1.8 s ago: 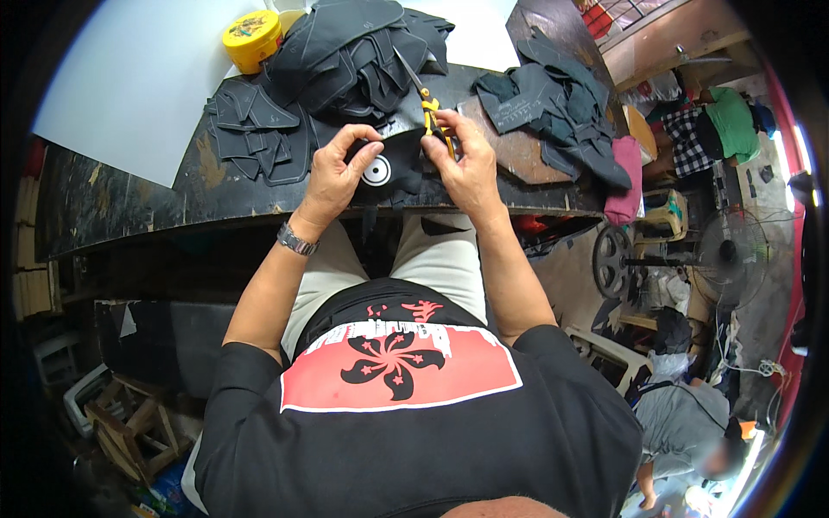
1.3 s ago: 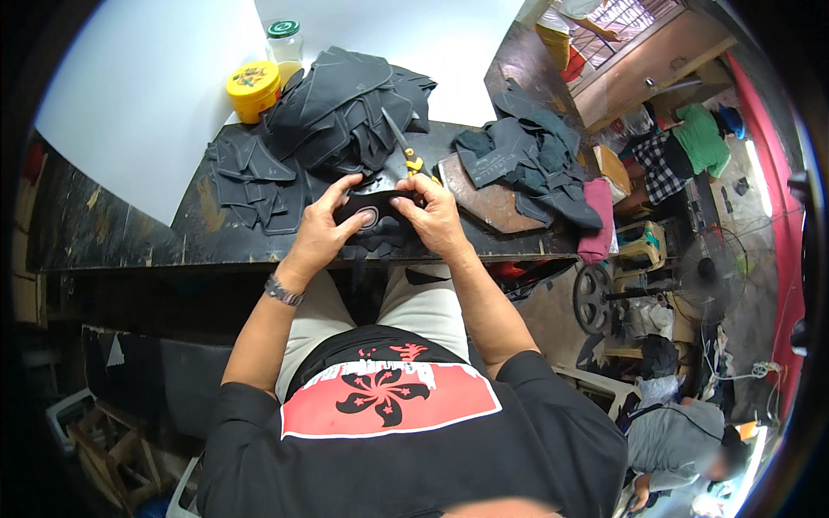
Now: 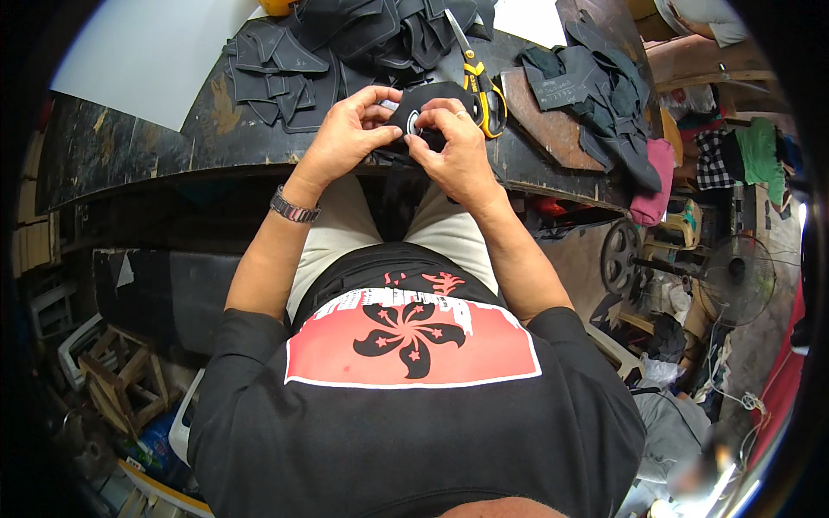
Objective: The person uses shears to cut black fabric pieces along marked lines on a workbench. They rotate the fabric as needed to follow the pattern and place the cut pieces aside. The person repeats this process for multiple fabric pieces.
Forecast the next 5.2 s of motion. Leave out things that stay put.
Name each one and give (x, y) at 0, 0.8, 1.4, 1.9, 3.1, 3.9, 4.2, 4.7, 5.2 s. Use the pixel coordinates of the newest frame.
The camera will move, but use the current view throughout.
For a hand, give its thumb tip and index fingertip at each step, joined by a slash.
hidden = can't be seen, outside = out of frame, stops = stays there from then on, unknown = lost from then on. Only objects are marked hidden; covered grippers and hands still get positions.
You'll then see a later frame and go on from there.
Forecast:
black fabric piece with round white emblem: (427, 109) (429, 107) (424, 102) (419, 100) (421, 99) (425, 104) (424, 105) (407, 124) (422, 148)
left hand: (396, 132)/(402, 99) (401, 136)/(405, 103) (391, 134)/(394, 101) (383, 133)/(385, 98) (388, 134)/(392, 99) (390, 128)/(392, 111) (389, 130)/(392, 114) (382, 135)/(389, 108) (392, 159)/(406, 133)
right hand: (414, 139)/(421, 124) (416, 137)/(417, 130) (396, 142)/(405, 134) (387, 139)/(399, 135) (401, 133)/(412, 134) (405, 140)/(419, 131) (409, 144)/(418, 137) (455, 116)/(460, 119) (430, 162)/(430, 129)

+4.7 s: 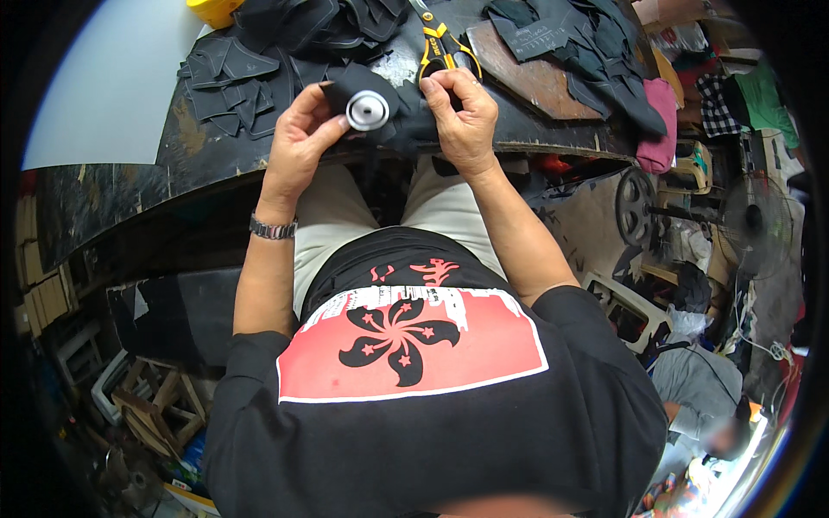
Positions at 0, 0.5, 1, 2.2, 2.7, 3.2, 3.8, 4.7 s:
yellow and black shears: (435, 36) (435, 36) (435, 36) (435, 36) (435, 36) (435, 36) (444, 87) (478, 51)
black fabric piece with round white emblem: (372, 104) (391, 125) (541, 186) hidden hidden hidden hidden hidden
small black fabric offcuts: hidden hidden (390, 119) (390, 119) (390, 119) (390, 119) (412, 130) (454, 133)
left hand: (347, 120)/(350, 91) (364, 142)/(373, 112) (319, 109)/(322, 89) (331, 117)/(336, 102) (333, 118)/(338, 102) (336, 116)/(339, 102) (432, 152)/(423, 75) (440, 152)/(457, 110)
right hand: (422, 84)/(430, 86) (401, 138)/(395, 104) (549, 190)/(546, 178) (513, 148)/(514, 140) (596, 5)/outside (578, 0)/outside (432, 50)/(435, 28) (475, 18)/(485, 1)

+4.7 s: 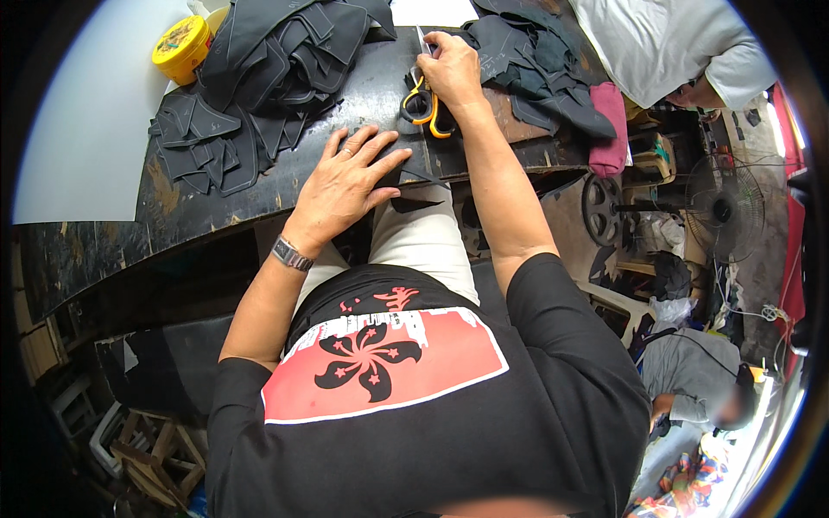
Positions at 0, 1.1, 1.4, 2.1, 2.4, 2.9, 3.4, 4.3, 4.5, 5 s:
small black fabric offcuts: (408, 171) (378, 231) hidden hidden hidden hidden hidden hidden hidden hidden
left hand: (396, 191)/(408, 150) (368, 240)/(367, 225) (351, 249)/(349, 217) (306, 162)/(308, 133) (311, 163)/(312, 134) (321, 168)/(321, 132) (321, 169)/(321, 131) (273, 159)/(236, 110) (266, 155)/(231, 108) (261, 157)/(230, 115)
right hand: (420, 54)/(429, 35) (399, 227)/(395, 222) (366, 223)/(364, 211) (330, 170)/(334, 116) (338, 211)/(327, 180) (408, 89)/(405, 73) (408, 73)/(407, 71) (306, 141)/(316, 81) (306, 143)/(315, 87) (479, 97)/(478, 92)

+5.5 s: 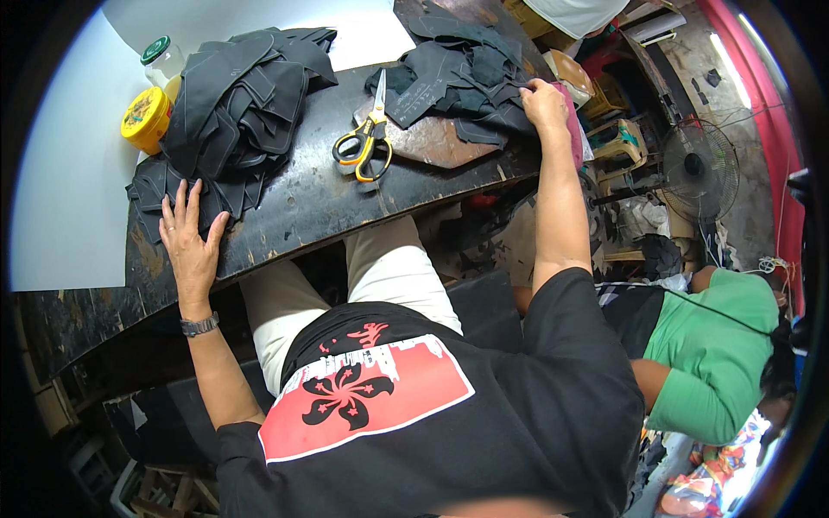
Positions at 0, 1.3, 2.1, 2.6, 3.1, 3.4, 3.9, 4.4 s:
yellow and black shears: (372, 128) (372, 128) (372, 122) (376, 119) (388, 127) (354, 210) (361, 216) (369, 217)
black fabric piece with white traced outline: hidden hidden (282, 173) (280, 177) (271, 190) (253, 211) (248, 232) (278, 225)
left hand: (224, 213)/(197, 181) (218, 211)/(187, 182) (283, 214)/(263, 190) (300, 213)/(298, 201) (292, 209)/(293, 209) (270, 222)/(274, 216) (276, 278)/(278, 254) (268, 232)/(250, 210)
right hand: (521, 90)/(530, 85) (485, 19)/(469, 10) (362, 163)/(369, 159) (363, 140)/(379, 119) (399, 145)/(395, 120) (381, 230)/(377, 211) (392, 239)/(398, 221) (396, 248)/(397, 238)

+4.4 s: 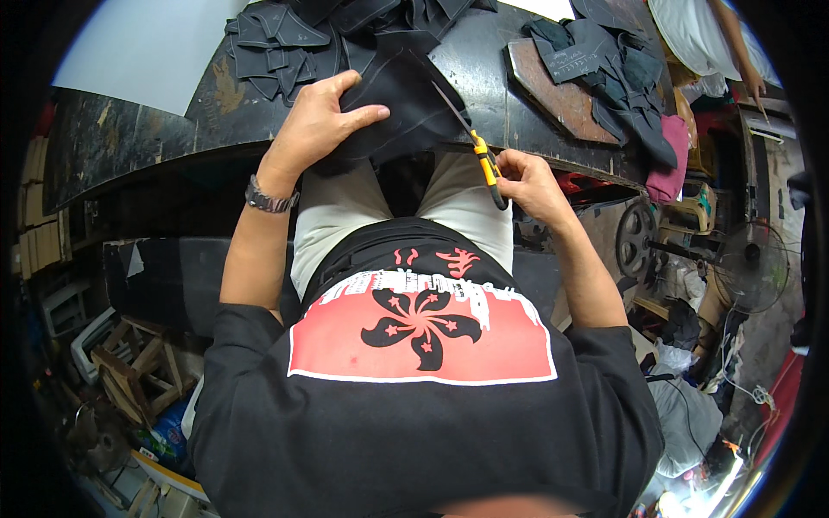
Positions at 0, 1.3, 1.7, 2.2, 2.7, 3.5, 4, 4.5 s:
yellow and black shears: (478, 145) (455, 171) (451, 174) (450, 163) stops
left hand: (378, 111)/(366, 83) (394, 126)/(377, 74) (395, 127)/(374, 61) (401, 134)/(371, 64) (393, 131)/(378, 75) (396, 132)/(372, 67) (400, 140)/(377, 70) (399, 140)/(374, 72)
right hand: (492, 186)/(497, 177) (446, 200)/(454, 210) (438, 208)/(449, 217) (443, 188)/(451, 207) (454, 179)/(448, 207) (441, 188)/(447, 208) (442, 177)/(447, 200) (433, 183)/(449, 199)

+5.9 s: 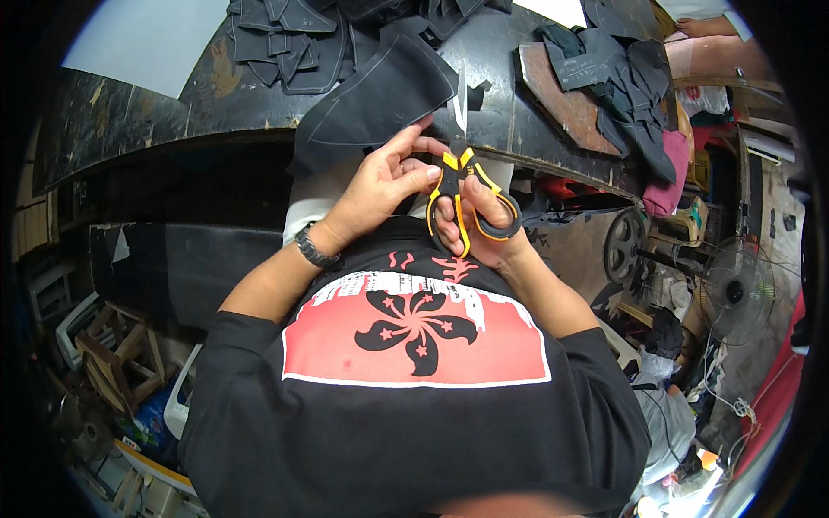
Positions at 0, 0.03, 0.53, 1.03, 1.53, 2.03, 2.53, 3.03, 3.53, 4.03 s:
yellow and black shears: (460, 161) (460, 160) (447, 153) (443, 149) (443, 153) (440, 157) (444, 144) (448, 147) (451, 145) (452, 141)
black fabric piece with white traced outline: (380, 98) (379, 95) (358, 77) (366, 79) (355, 76) (353, 74) (365, 79) (363, 80) (361, 83) (365, 88)
left hand: (432, 168)/(435, 124) (430, 169)/(430, 116) (383, 89)/(401, 82) (401, 104)/(407, 101) (396, 104)/(401, 96) (390, 97)/(394, 92) (395, 114)/(404, 100) (390, 117)/(401, 95) (396, 113)/(399, 108) (398, 120)/(404, 112)
right hand: (467, 178)/(445, 203) (470, 179)/(447, 205) (446, 179)/(442, 204) (428, 175)/(429, 188) (432, 179)/(435, 201) (425, 187)/(440, 205) (435, 172)/(438, 185) (433, 179)/(444, 190) (439, 175)/(450, 189) (438, 171)/(452, 185)

